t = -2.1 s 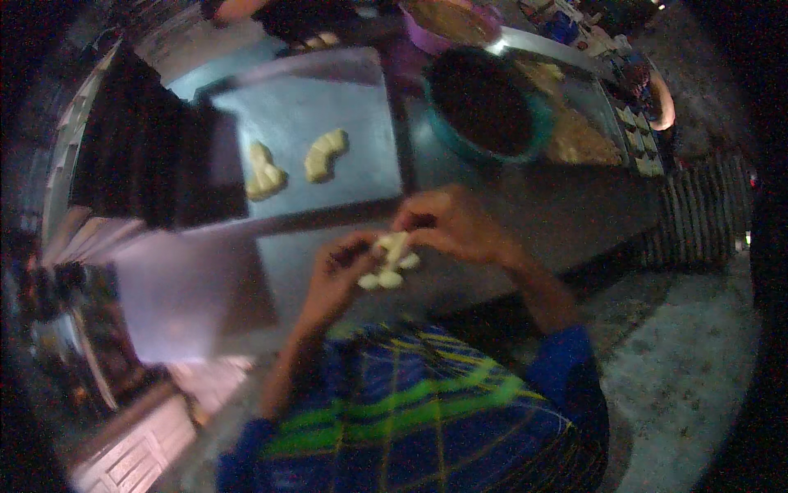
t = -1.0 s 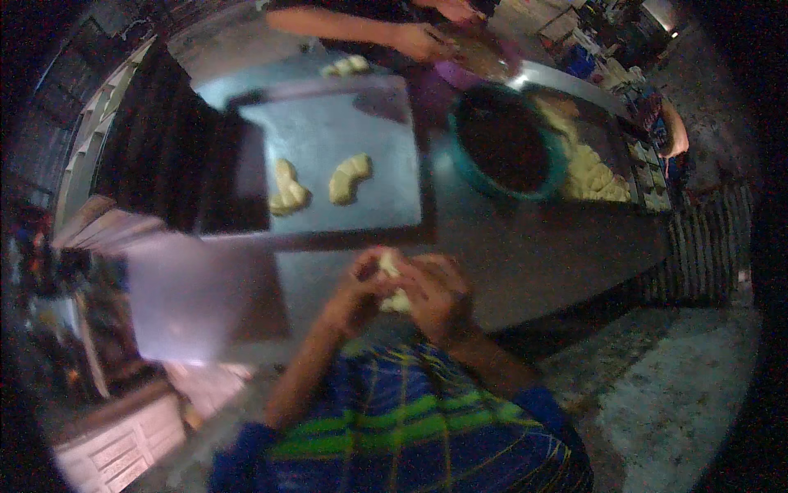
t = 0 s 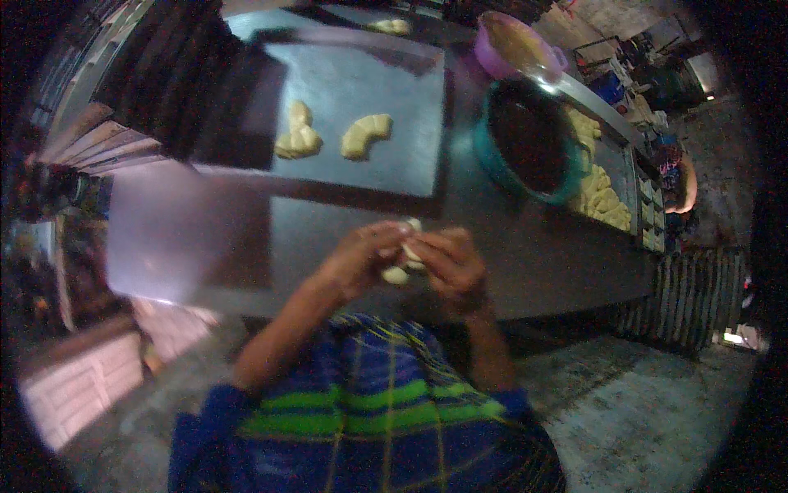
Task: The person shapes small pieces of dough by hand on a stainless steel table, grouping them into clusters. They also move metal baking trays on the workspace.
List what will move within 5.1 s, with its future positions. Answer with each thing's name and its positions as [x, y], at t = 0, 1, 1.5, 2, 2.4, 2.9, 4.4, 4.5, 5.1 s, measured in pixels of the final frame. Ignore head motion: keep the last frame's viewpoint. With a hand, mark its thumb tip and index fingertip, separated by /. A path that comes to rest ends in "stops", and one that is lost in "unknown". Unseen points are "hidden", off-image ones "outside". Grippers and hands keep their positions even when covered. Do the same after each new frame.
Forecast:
cluster of dough balls: [398, 271] [398, 271] [398, 271] [398, 271] [386, 268] [383, 269] [101, 100] [102, 97] [102, 105]
small filled dough ball: [411, 228] [415, 254] [413, 271] [411, 270] hidden hidden hidden hidden hidden
left hand: [399, 228]/[408, 232] [411, 258]/[410, 255] [422, 288]/[426, 243] [322, 254]/[324, 236] [363, 274]/[374, 244] [367, 272]/[381, 248] [104, 109]/[106, 105] [103, 107]/[105, 103] [276, 174]/[280, 152]
right hand: [419, 264]/[413, 245] [420, 258]/[422, 250] [424, 282]/[429, 261] [416, 286]/[413, 271] [390, 277]/[397, 241] [386, 288]/[394, 250] [111, 92]/[95, 104] [110, 88]/[91, 103] [332, 175]/[321, 150]

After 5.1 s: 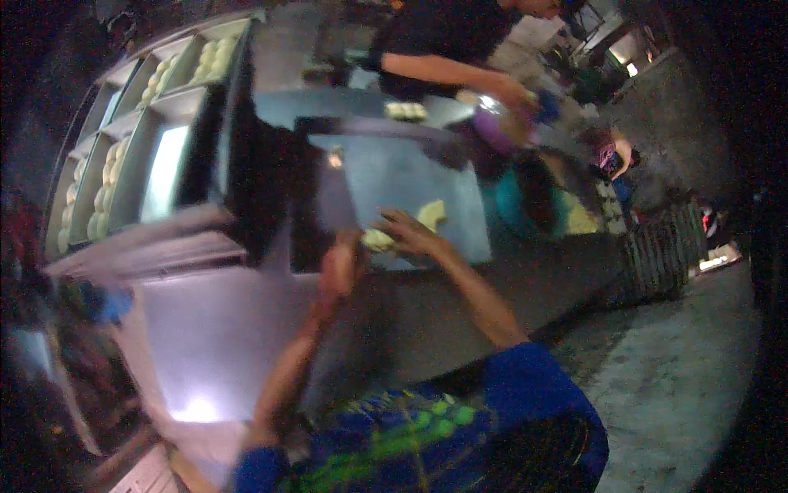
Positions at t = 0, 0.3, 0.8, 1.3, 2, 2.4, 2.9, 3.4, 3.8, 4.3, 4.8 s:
lumpy dough strip: [377, 239] [391, 229] [546, 286] [521, 291] hidden hidden hidden hidden hidden hidden hidden
curved dough strip: [431, 214] [431, 214] [431, 214] [431, 214] [431, 214] [432, 230] [441, 240] [575, 298] [523, 317] [486, 308] [506, 309]
small dough piece: hidden hidden [427, 313] [394, 295] stops
small dough piece: hidden hidden hidden hidden [503, 288] [501, 262] stops
left hand: [356, 254]/[353, 232] [373, 233]/[370, 227] [442, 323]/[442, 301] [499, 289]/[493, 289] [486, 302]/[484, 280] [415, 249]/[398, 234] [424, 244]/[419, 233] [452, 334]/[453, 326] [494, 327]/[484, 329] [463, 296]/[465, 311] [491, 319]/[484, 308]
right hand: [390, 244]/[375, 223] [389, 233]/[384, 222] [521, 289]/[538, 274] [502, 303]/[506, 293] [515, 299]/[519, 285] [442, 245]/[438, 230] [438, 245]/[435, 234] [561, 312]/[563, 300] [519, 328]/[516, 312] [522, 302]/[531, 287] [556, 289]/[554, 284]

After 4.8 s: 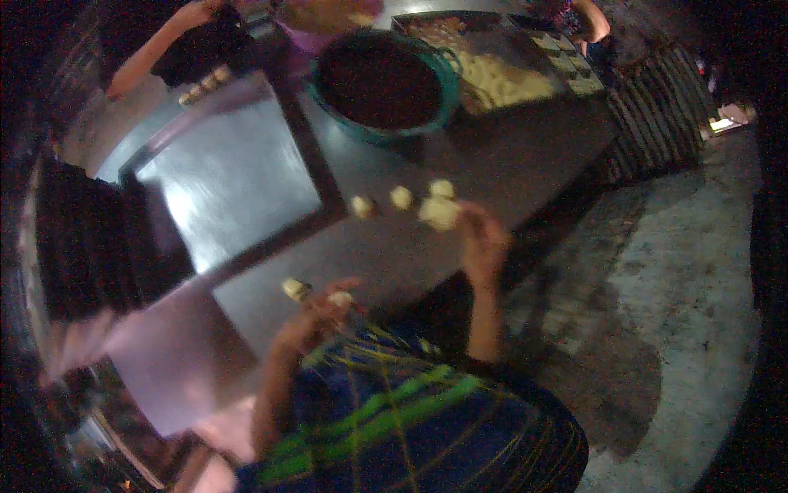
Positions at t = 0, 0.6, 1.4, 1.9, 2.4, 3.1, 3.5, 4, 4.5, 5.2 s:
curved dough strip: [340, 299] [333, 302] [372, 257] hidden hidden hidden hidden hidden hidden hidden
small dough piece: [295, 290] [295, 290] [295, 290] [295, 290] [295, 290] [315, 258] [331, 248] [330, 250] [341, 206] [357, 150]
small dough piece: [440, 213] [455, 189] stops
small dough piece: hidden hidden hidden [480, 201] [421, 241] stops
small dough piece: hidden hidden hidden [333, 270] [421, 209] [400, 228] stops
left hand: [343, 306]/[356, 281] [341, 317]/[337, 252] [376, 258]/[363, 227] [312, 247]/[338, 249] [334, 217]/[359, 210] [302, 266]/[304, 258] [323, 261]/[326, 258] [305, 259]/[292, 247] [339, 271]/[332, 266] [284, 322]/[286, 319]
right hand: [460, 216]/[459, 208] [355, 306]/[334, 288] [376, 261]/[371, 252] [479, 219]/[489, 204] [411, 233]/[421, 210] [319, 259]/[316, 248] [329, 248]/[327, 234] [331, 244]/[323, 234] [325, 285]/[319, 269] [359, 154]/[347, 153]

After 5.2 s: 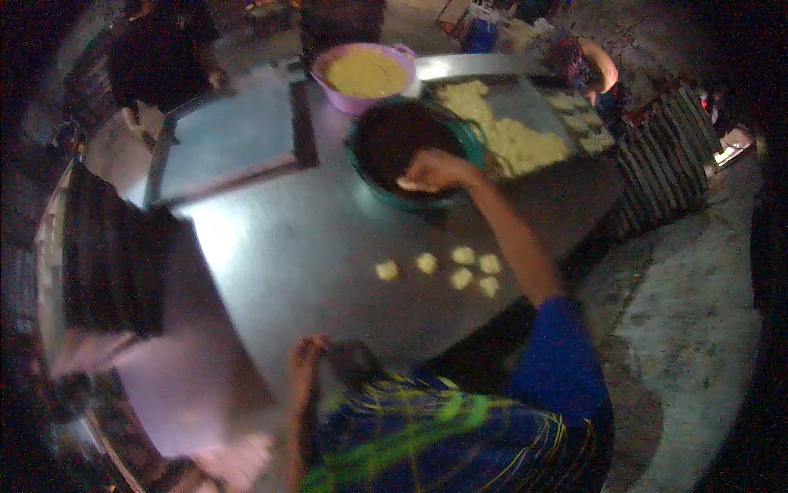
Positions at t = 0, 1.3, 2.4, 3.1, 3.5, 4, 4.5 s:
small dough piece: [414, 184] [343, 269] [340, 296] [348, 309] [341, 320] [341, 324] [348, 309]
left hand: [319, 344]/[320, 342] [305, 284]/[326, 278] [322, 296]/[330, 287] [334, 316]/[333, 308] [311, 328]/[319, 320] [309, 340]/[311, 340] [319, 322]/[301, 289]
right hand: [418, 186]/[406, 183] [349, 277]/[344, 241] [350, 307]/[333, 289] [350, 317]/[345, 303] [326, 332]/[317, 313] [316, 337]/[319, 333] [337, 316]/[326, 300]

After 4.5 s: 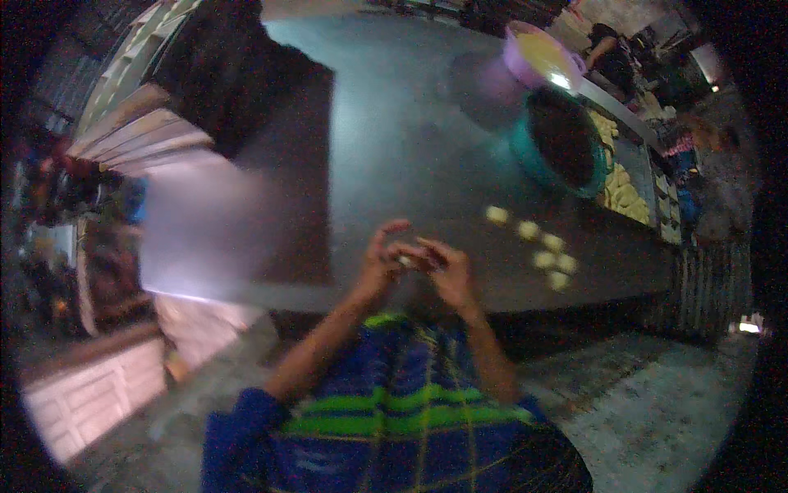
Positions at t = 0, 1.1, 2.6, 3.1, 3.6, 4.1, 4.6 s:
small dough piece: [409, 258] [378, 238] stops
small dough piece: [496, 214] hidden [477, 173] [433, 214] [408, 220] [419, 261] [444, 229]
left hand: [409, 263]/[404, 225] [492, 250]/[501, 242] [392, 240]/[400, 237] [412, 224]/[423, 222] [406, 231]/[400, 216] [399, 235]/[407, 234] [426, 233]/[436, 231]
right hand: [421, 264]/[418, 244] [473, 266]/[467, 244] [487, 182]/[475, 157] [449, 222]/[452, 189] [428, 249]/[416, 240] [445, 259]/[437, 249] [450, 255]/[452, 236]

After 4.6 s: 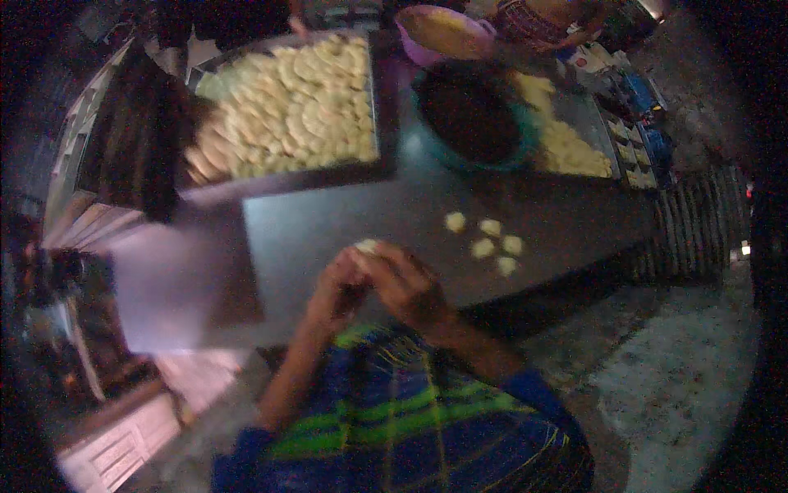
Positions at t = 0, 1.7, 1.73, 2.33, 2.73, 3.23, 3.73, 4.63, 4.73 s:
small dough piece: [366, 248] [352, 258] [347, 260] [348, 300] [331, 294] [361, 248] stops
left hand: [347, 256]/[362, 251] [347, 265]/[345, 259] [346, 265]/[345, 260] [344, 301]/[342, 283] [306, 277]/[304, 264] [326, 265]/[326, 252] [316, 261]/[319, 256] [329, 270]/[337, 267] [329, 273]/[338, 272]
right hand: [373, 274]/[366, 254] [353, 259]/[353, 251] [355, 260]/[355, 252] [358, 295]/[354, 286] [340, 294]/[337, 285] [369, 262]/[366, 247] [330, 265]/[327, 253] [344, 273]/[336, 264] [340, 269]/[336, 259]

